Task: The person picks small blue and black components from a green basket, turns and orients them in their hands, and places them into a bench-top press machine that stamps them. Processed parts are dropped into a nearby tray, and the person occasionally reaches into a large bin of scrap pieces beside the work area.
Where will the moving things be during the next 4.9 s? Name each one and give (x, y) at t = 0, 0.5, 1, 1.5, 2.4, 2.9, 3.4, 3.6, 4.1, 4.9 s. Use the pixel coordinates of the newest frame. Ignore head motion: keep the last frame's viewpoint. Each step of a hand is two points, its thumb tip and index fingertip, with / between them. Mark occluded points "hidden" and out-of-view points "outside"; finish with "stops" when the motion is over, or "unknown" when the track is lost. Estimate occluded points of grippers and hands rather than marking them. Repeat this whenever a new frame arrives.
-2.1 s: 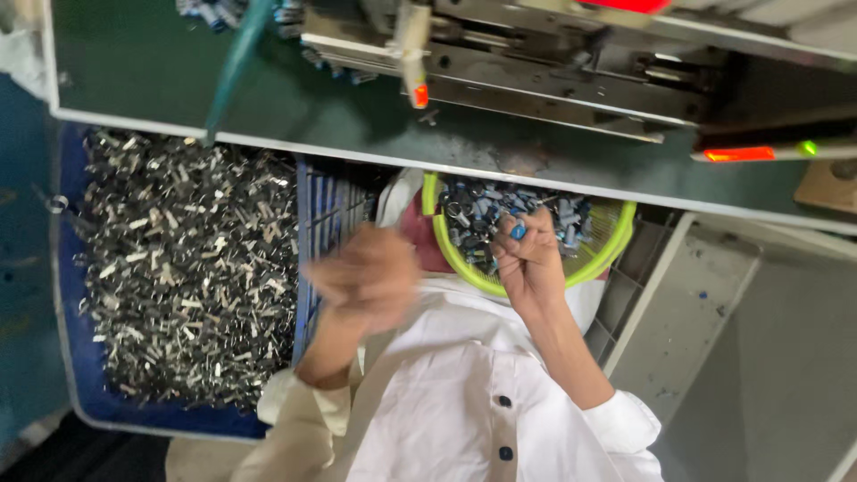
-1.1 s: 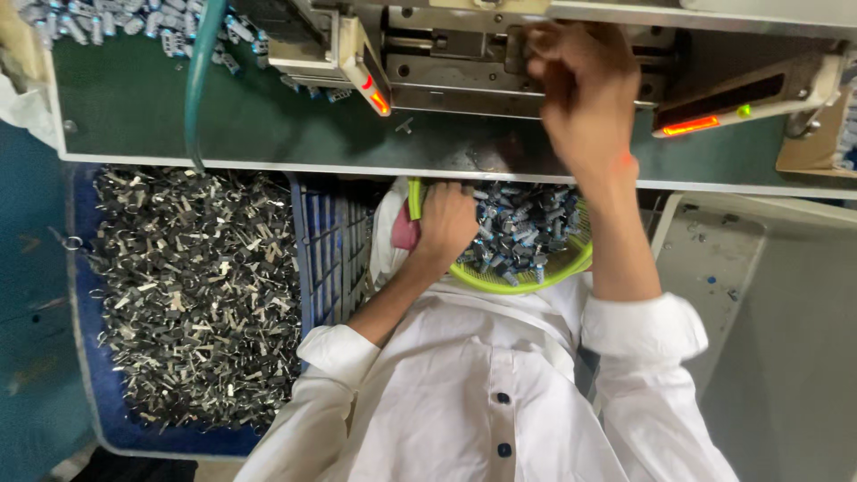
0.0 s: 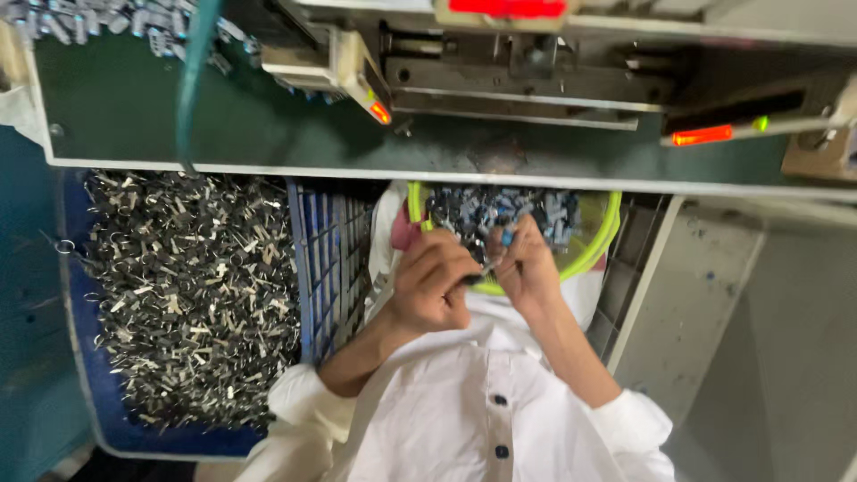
small blue cylindrical component: hidden hidden hidden (462, 237) (517, 211) hidden hidden hidden hidden hidden
small blue cylindrical component: hidden hidden hidden hidden hidden hidden hidden hidden (505, 236) (518, 250)
left hand: (456, 274)/(469, 263) (436, 243)/(445, 258) (402, 247)/(418, 253) (454, 248)/(448, 229) (269, 220)/(311, 215) (469, 264)/(479, 243) (467, 263)/(484, 236) (465, 254)/(475, 240) (479, 250)/(484, 237) (496, 254)/(496, 243)
right hand: (505, 239)/(521, 230) (570, 52)/(563, 49) (509, 208)/(504, 213) (474, 236)/(475, 226) (510, 215)/(524, 200) (498, 263)/(507, 247) (830, 177)/outside (837, 202)/outside (510, 244)/(517, 220) (513, 251)/(526, 240)

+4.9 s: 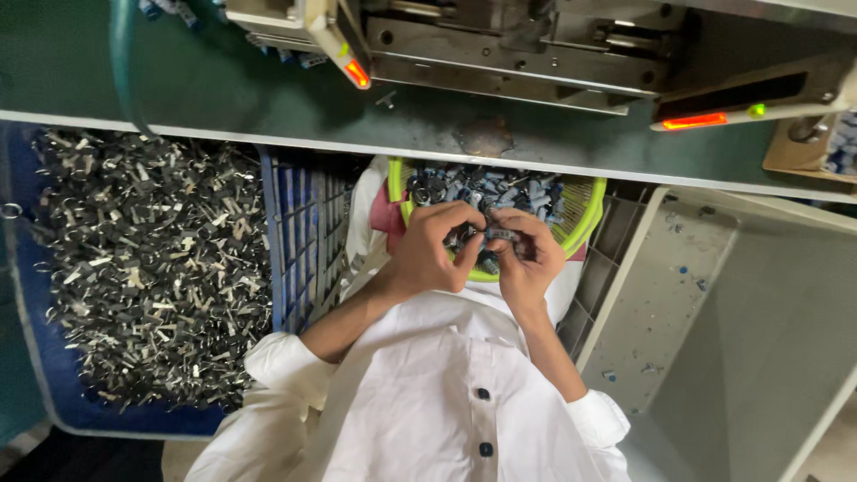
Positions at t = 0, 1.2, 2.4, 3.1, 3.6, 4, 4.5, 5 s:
small blue cylindrical component: hidden hidden hidden hidden (467, 227) (477, 222) (485, 216) (505, 214)
left hand: (479, 237)/(479, 225) (469, 201)/(459, 199) (446, 244)/(440, 233) (409, 221)/(423, 241) (452, 230)/(443, 215) (470, 225)/(465, 226) (465, 220)/(461, 226) (338, 226)/(386, 218)

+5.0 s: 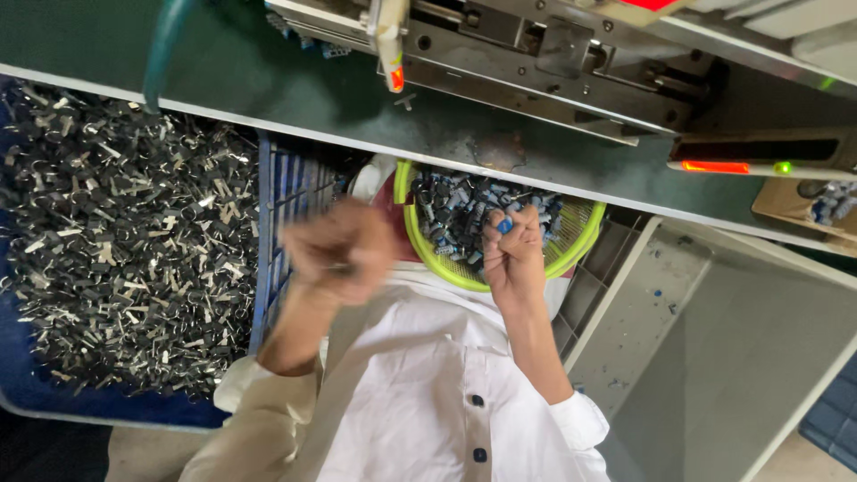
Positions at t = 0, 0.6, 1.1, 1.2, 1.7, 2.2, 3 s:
small blue cylindrical component: hidden hidden hidden hidden (488, 242) (544, 208) hidden
left hand: (344, 226)/(391, 221) (446, 212)/(434, 206) (447, 231)/(442, 227) (453, 242)/(448, 236) (476, 253)/(476, 251) (424, 212)/(435, 210) (472, 218)/(475, 226)
right hand: (498, 224)/(517, 218) (610, 44)/(606, 37) (554, 174)/(547, 159) (495, 220)/(492, 225) (491, 246)/(505, 241) (542, 201)/(569, 203) (588, 49)/(579, 43)

